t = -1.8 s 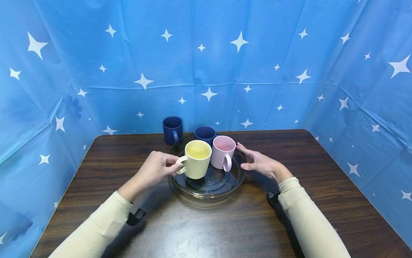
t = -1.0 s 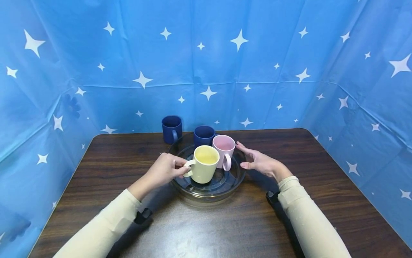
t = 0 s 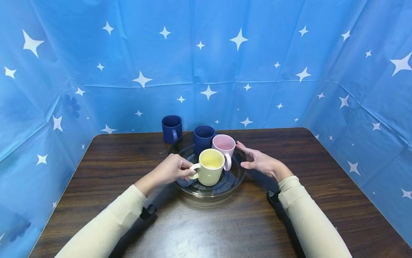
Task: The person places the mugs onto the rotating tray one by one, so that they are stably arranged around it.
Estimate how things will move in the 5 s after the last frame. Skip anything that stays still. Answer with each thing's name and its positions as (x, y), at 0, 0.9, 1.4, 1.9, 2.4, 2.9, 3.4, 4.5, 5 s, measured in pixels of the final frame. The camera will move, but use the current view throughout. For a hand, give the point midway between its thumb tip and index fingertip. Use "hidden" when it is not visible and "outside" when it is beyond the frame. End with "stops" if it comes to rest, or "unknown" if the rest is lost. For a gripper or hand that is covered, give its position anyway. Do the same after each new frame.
yellow mug: (210, 168) (215, 168) (215, 168) (215, 168) (215, 168) (215, 168) (219, 166) (220, 162) (221, 160)
dark blue mug: (204, 138) (204, 138) (204, 138) (204, 138) (204, 138) (204, 138) (197, 140) (190, 142) (186, 144)
pink mug: (223, 148) (223, 148) (223, 148) (223, 148) (223, 148) (223, 148) (219, 143) (213, 142) (209, 142)
left hand: (192, 170) (195, 172) (182, 152) (170, 138) (173, 137) (168, 139) stops

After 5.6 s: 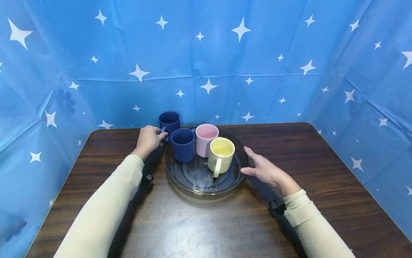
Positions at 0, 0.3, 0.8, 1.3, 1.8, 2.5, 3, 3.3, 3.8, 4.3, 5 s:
dark blue mug: (170, 125) (168, 124) (159, 123) (151, 124) (145, 124) (148, 125) (151, 128) (153, 130) (157, 133) (163, 136) (172, 141)
left hand: (165, 134) (163, 133) (152, 131) (142, 133) (135, 133) (134, 136) (135, 139) (137, 140) (139, 143) (146, 145) (153, 149)
right hand: (236, 156) (236, 155) (235, 153) (235, 150) (234, 148) stops

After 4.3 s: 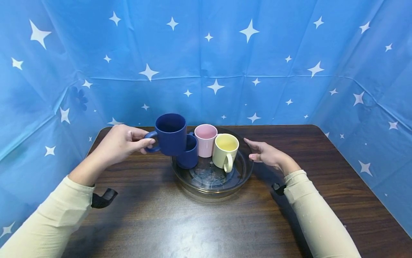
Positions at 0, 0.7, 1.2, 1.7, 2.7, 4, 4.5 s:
dark blue mug: (171, 134) (179, 139) (186, 143) (191, 147) (199, 150) (208, 156) (211, 159)
left hand: (154, 142) (161, 146) (167, 149) (173, 152) (180, 155) (188, 160) (190, 163)

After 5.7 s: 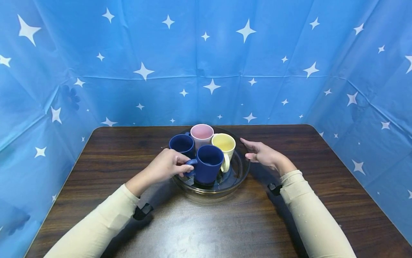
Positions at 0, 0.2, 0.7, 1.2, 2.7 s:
left hand: (189, 167) (189, 167) (190, 168) (190, 167) (181, 153)

